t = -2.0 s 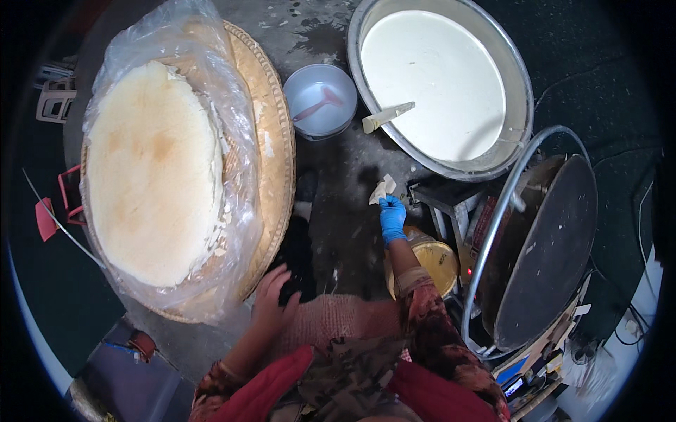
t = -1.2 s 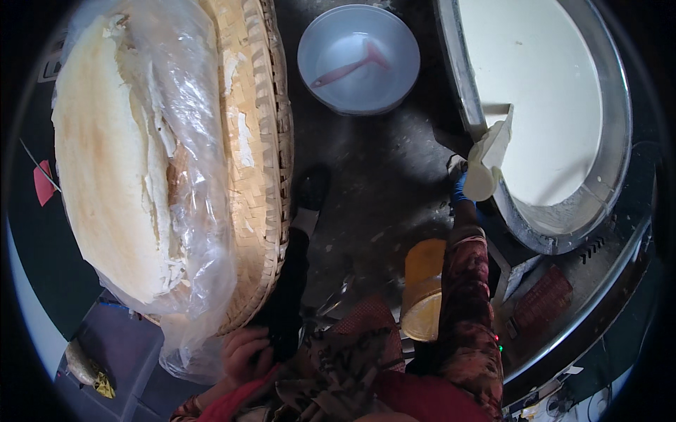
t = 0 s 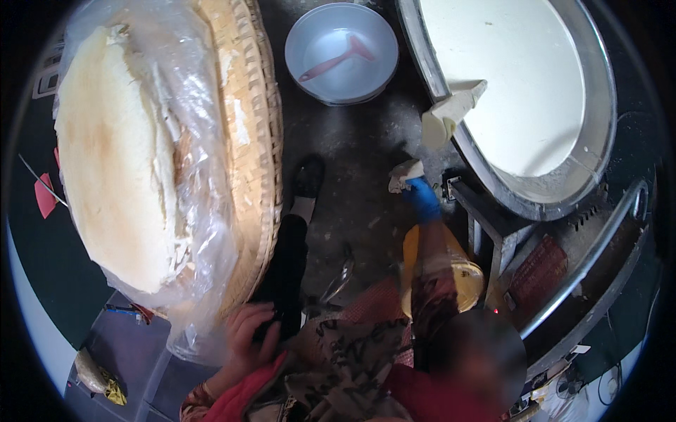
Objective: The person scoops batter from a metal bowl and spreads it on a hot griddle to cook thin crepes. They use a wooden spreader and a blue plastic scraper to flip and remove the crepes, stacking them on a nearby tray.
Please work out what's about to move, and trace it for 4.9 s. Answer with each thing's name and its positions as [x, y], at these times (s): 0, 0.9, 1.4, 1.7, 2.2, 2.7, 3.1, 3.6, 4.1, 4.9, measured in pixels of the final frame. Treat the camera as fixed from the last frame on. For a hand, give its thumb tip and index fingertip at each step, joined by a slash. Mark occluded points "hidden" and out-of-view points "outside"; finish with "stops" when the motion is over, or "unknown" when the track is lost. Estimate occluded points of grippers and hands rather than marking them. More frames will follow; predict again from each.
crumpled beige cloth: [405, 174] [444, 370] [510, 412] [526, 394] stops
T-shaped wooden spreader with metal handle: hidden [444, 383] [444, 383] [444, 383] [444, 383] [444, 383] [444, 383] [444, 383] [442, 380] [436, 368]
left hand: [275, 325]/[269, 316] [365, 270]/[365, 259] [390, 302]/[386, 292] [375, 331]/[377, 319] [361, 325]/[364, 315] [383, 317]/[386, 308] [402, 337]/[407, 328] [387, 325]/[390, 315] [381, 329]/[380, 320] [446, 342]/[439, 336]
right hand: [408, 176]/[402, 167] [435, 354]/[434, 355] [509, 403]/[515, 396] [521, 390]/[526, 384] [508, 399]/[506, 401] [476, 409]/[478, 408] [480, 402]/[488, 403] [451, 396]/[459, 397] [429, 373]/[436, 373] [423, 368]/[423, 367]

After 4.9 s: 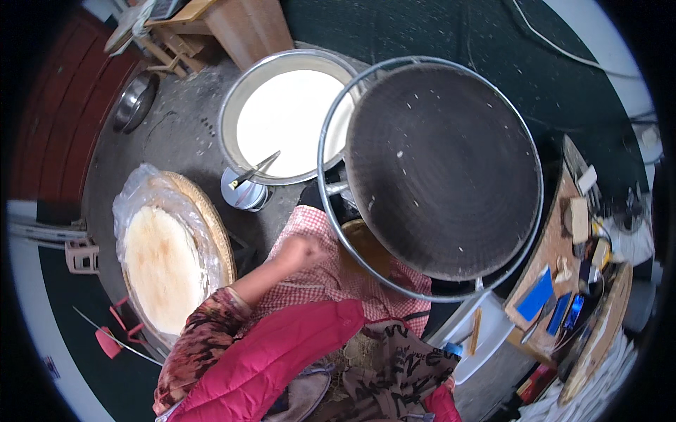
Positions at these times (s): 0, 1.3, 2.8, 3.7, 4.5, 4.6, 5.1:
T-shaped wooden spreader with metal handle: [473, 332] [473, 344] [491, 340] [508, 382] [531, 337] [536, 328] [496, 124]
metal ladle with pale handle: [259, 167] [283, 172] [298, 165] [270, 152] [310, 113] [343, 123] [366, 134]
left hand: [324, 256]/[315, 254] [281, 176]/[281, 182] [286, 181]/[291, 183] [253, 168]/[263, 169] [286, 128]/[293, 136] [322, 141]/[331, 150] [326, 173]/[333, 155]
right hand: [457, 339]/[459, 339] [454, 338]/[449, 343] [468, 332]/[458, 335] [492, 374]/[486, 366] [504, 339]/[502, 330] [508, 331]/[508, 321] [480, 168]/[490, 158]

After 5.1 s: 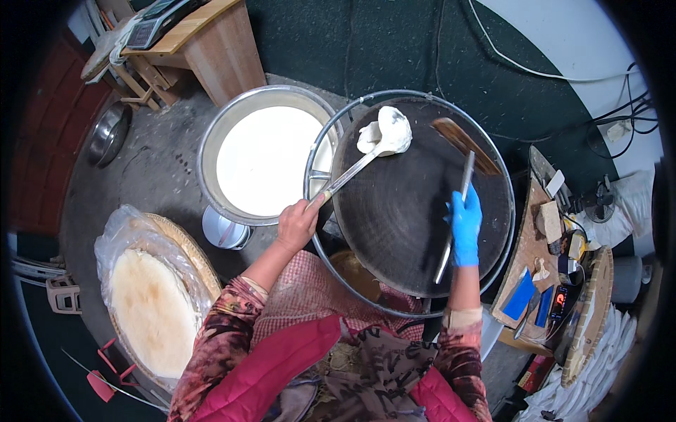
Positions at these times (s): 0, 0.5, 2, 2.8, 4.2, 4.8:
T-shaped wooden spreader with metal handle: [469, 151] [417, 123] [394, 199] [376, 194] [371, 182] [394, 213]
metal ladle with pale handle: [351, 172] [334, 167] [258, 207] stops
left hand: [315, 212]/[321, 195] [305, 193]/[327, 192] [333, 256]/[333, 258] [315, 214]/[316, 217] [330, 255]/[335, 256] [317, 233]/[324, 238]
right hand: [457, 194]/[465, 183] [413, 148]/[420, 129] [407, 246]/[407, 219] [392, 238]/[390, 210] [390, 225]/[386, 201] [410, 259]/[408, 231]

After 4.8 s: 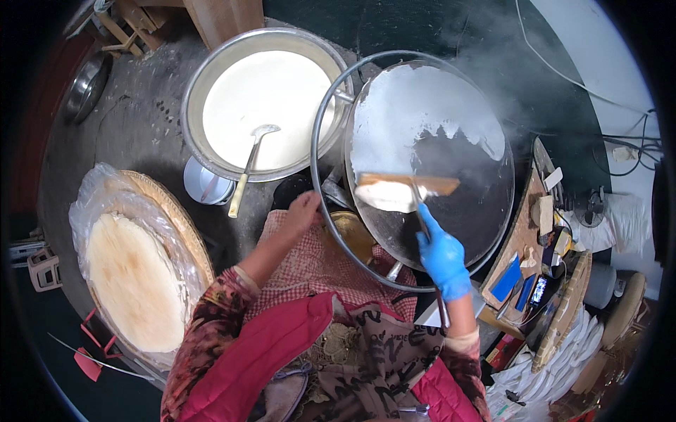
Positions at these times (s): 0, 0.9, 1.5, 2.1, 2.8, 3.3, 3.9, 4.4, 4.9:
T-shaped wooden spreader with metal handle: [410, 184] [412, 186] [416, 168] [387, 156] [418, 186] [416, 177] [402, 133] [435, 151] [443, 178]
left hand: [317, 194]/[323, 199] [316, 192]/[320, 201] [315, 171]/[320, 176] [323, 204]/[327, 210] [315, 206]/[319, 207] [318, 187]/[320, 194] [328, 233]/[333, 236] [309, 190]/[313, 196] [310, 182]/[312, 188]
right hand: [422, 234]/[423, 205] [423, 240]/[425, 209] [425, 220]/[429, 192] [406, 211]/[407, 182] [430, 230]/[432, 202] [428, 225]/[429, 195] [447, 157]/[436, 143] [475, 174]/[470, 164] [477, 207]/[473, 192]

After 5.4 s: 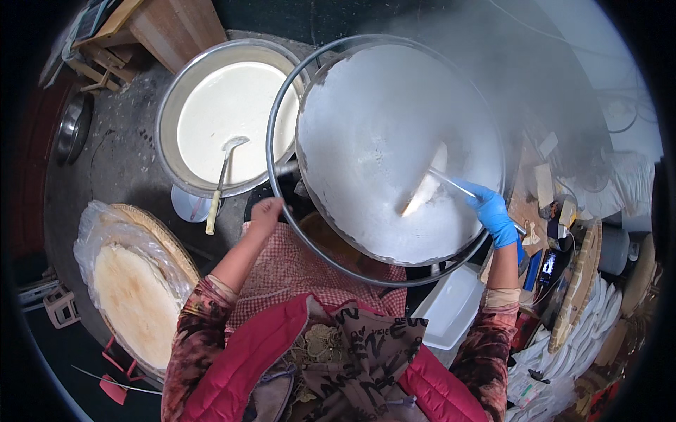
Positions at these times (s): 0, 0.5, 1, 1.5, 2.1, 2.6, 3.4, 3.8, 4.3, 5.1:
T-shaped wooden spreader with metal handle: [427, 170] [379, 148] [404, 155] [397, 184] [423, 183] [227, 106] [404, 201] [443, 218] [359, 169] [315, 150]
large blue plastic scraper: [519, 251] [519, 251] [519, 251] [519, 251] [519, 251] [519, 251] [519, 251] [519, 251] [512, 255] [514, 271]
left hand: [284, 203]/[289, 211] [306, 236]/[312, 242] [313, 244]/[317, 252] [320, 248]/[325, 256] [308, 231]/[312, 237] [297, 213]/[300, 220] [377, 255]/[362, 214] [415, 271]/[412, 244] [363, 226]/[365, 218] [313, 234]/[326, 213]
right hand: [469, 198]/[462, 183] [426, 178]/[418, 162] [446, 191]/[442, 175] [405, 243]/[410, 218] [448, 225]/[448, 208] [294, 119]/[287, 108] [418, 267]/[425, 246] [433, 281]/[446, 259] [496, 261]/[520, 263] [514, 279]/[512, 269]

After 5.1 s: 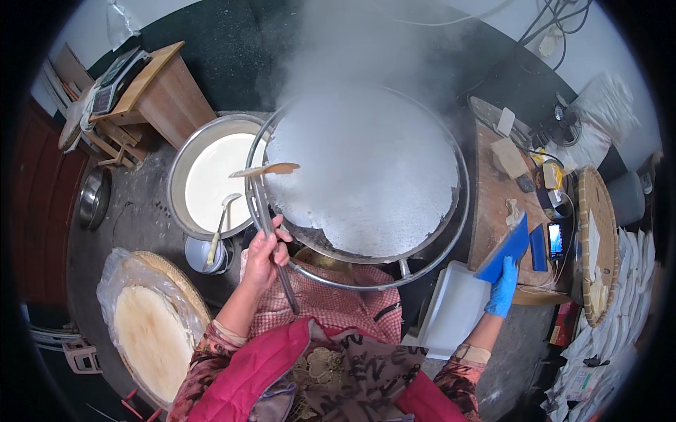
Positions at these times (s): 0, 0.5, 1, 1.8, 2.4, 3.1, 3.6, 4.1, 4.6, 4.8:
T-shaped wooden spreader with metal handle: [261, 171] [301, 206] [343, 142] [284, 115] [273, 147] [275, 152] [275, 155] [264, 157] [257, 163] [253, 168]
large blue plastic scraper: [504, 248] [382, 231] [423, 162] [384, 157] [377, 188] [380, 160] [380, 183] [421, 190] [453, 224] [441, 227]
left hand: [269, 232]/[282, 220] [284, 232]/[311, 253] [319, 193]/[332, 200] [270, 173]/[295, 172] [262, 205]/[284, 202] [263, 210]/[285, 206] [264, 214]/[285, 209] [254, 216]/[278, 211] [261, 229]/[274, 216] [259, 234]/[271, 221]
right hand: [507, 256]/[504, 248] [390, 232]/[385, 227] [439, 187]/[448, 173] [401, 163]/[400, 163] [399, 193]/[392, 192] [395, 168]/[394, 169] [399, 189]/[396, 190] [433, 201]/[436, 192] [460, 243]/[461, 231] [454, 245]/[449, 234]

